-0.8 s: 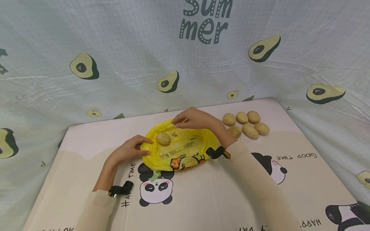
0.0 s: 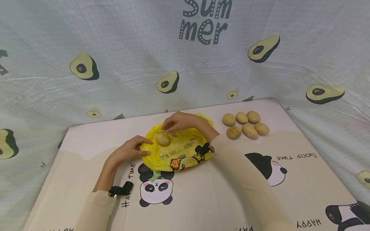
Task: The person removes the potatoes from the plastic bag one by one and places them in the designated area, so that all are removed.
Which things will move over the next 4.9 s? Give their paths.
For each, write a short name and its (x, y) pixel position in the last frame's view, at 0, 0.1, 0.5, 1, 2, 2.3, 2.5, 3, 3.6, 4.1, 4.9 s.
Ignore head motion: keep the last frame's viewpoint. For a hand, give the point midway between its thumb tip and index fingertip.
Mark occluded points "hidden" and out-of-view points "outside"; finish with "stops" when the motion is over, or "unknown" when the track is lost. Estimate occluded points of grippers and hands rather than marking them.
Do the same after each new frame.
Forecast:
small yellow potato: (164, 139) (164, 139) (163, 139) (163, 138) (162, 137) (162, 137) (164, 138) (172, 139) (185, 134) (196, 132) (217, 129)
right hand: (162, 132) (161, 133) (157, 136) (156, 140) (157, 142) (157, 142) (159, 142) (167, 144) (180, 139) (188, 137) (209, 133)

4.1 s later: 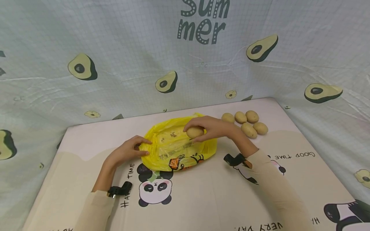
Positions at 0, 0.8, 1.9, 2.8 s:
small yellow potato: (195, 132) (216, 129) (234, 134) (236, 141)
right hand: (187, 137) (208, 133) (227, 137) (231, 143)

